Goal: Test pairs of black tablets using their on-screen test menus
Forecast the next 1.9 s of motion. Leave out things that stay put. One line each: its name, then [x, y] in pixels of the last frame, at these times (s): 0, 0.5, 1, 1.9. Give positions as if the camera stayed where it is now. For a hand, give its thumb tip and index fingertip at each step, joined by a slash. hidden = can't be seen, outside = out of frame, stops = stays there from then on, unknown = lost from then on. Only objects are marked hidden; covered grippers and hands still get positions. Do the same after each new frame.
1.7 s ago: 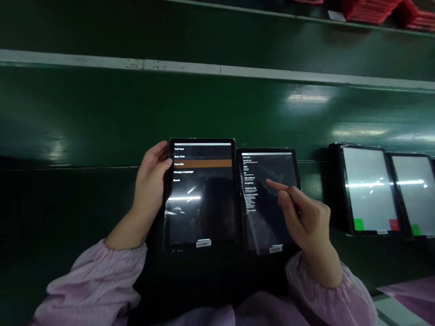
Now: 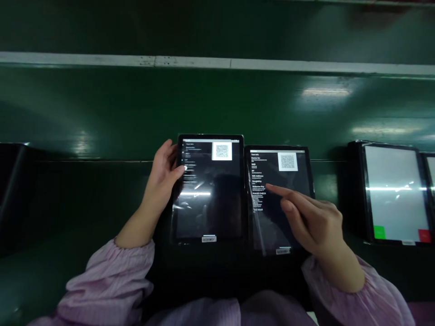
left hand: [187, 166]/[173, 139] [185, 164]/[173, 141] [184, 161]/[174, 142] [182, 147]/[176, 134]
right hand: [283, 196]/[264, 195] [268, 230]/[274, 246] [293, 180]/[277, 174] [296, 182]/[282, 194]

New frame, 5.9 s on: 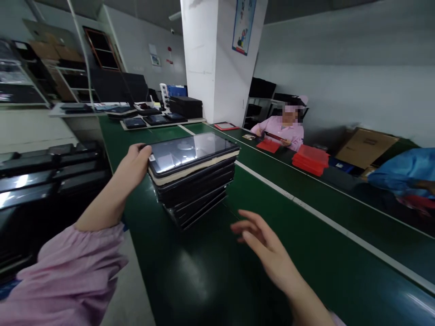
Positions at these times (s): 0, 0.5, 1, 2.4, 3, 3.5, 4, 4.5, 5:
black tablet with white label: hidden hidden [251, 255] outside outside outside outside outside outside
black tablet with white label: hidden hidden [226, 230] [262, 304] [266, 307] [287, 312] [276, 304] [282, 297] [282, 297]

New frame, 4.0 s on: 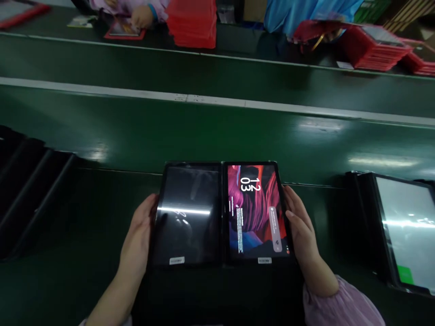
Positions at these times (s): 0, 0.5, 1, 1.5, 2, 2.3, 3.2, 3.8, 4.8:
black tablet with white label: [188, 215] [191, 206] stops
left hand: [151, 210]/[153, 196] [163, 201]/[164, 180] [186, 209]/[157, 177] [166, 207]/[154, 186] [175, 245]/[156, 192] [188, 234]/[158, 189] [171, 236]/[153, 192] [159, 238]/[145, 192] [159, 240]/[156, 200]
right hand: [284, 207]/[282, 184] [243, 215]/[235, 211] [276, 233]/[267, 226] [262, 281]/[249, 231] [279, 285]/[258, 258] [274, 284]/[257, 256] [290, 315]/[253, 286] [269, 309]/[253, 294] [261, 312]/[241, 287]

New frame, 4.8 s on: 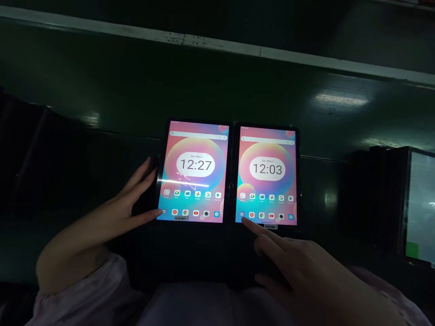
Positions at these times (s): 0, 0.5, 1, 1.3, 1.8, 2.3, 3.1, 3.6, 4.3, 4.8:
left hand: [162, 205]/[157, 167] [161, 198]/[154, 161] [161, 158]/[156, 147] [160, 158]/[153, 146] [163, 157]/[154, 149] [162, 156]/[156, 151] [163, 156]/[158, 153] [157, 139]/[157, 134] [165, 162]/[166, 139] [173, 170]/[164, 132]
right hand: [263, 274]/[245, 252] [262, 238]/[247, 212] [292, 175]/[278, 164] [295, 175]/[278, 166] [301, 176]/[281, 181] [259, 191]/[245, 185] [293, 175]/[278, 169] [275, 170]/[260, 164] [208, 167]/[206, 164] [176, 190]/[181, 190]

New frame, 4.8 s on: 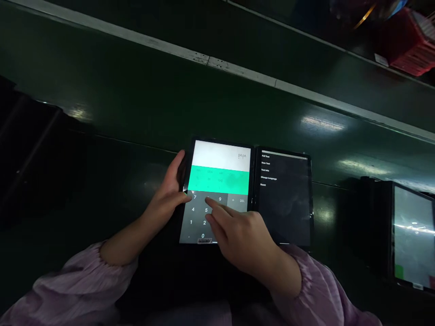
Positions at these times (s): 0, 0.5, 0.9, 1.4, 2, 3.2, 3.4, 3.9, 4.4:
left hand: [197, 190]/[186, 149] [189, 192]/[184, 151] [190, 186]/[185, 153] [192, 162]/[192, 145] [192, 158]/[193, 137] [193, 158]/[193, 135] [203, 163]/[194, 135] [196, 151]/[193, 134] [195, 150]/[194, 133]
right hand: [207, 215]/[204, 212] [234, 193]/[226, 187] [239, 194]/[230, 189] [288, 178]/[274, 185] [309, 180]/[299, 198] [301, 186]/[283, 189] [298, 183]/[288, 194] [295, 179]/[292, 192] [296, 187]/[283, 199]

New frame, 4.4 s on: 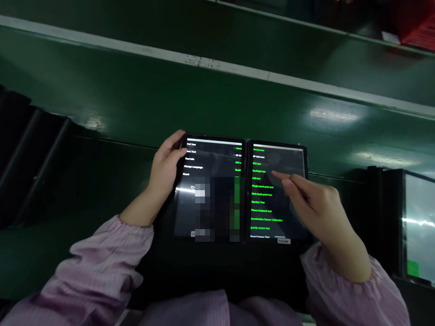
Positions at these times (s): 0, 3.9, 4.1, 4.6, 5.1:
black tablet with white label: hidden [306, 260] [290, 273] [299, 237] [300, 203]
black tablet with white label: hidden [235, 248] [218, 258] [158, 215] hidden
left hand: [185, 147]/[184, 131] [254, 250]/[232, 200] [260, 249]/[219, 190] [115, 224]/[84, 167] unknown
right hand: [282, 176]/[274, 190] [366, 223]/[305, 188] [356, 230]/[295, 188] [393, 223]/[323, 188] [332, 175]/[319, 164]

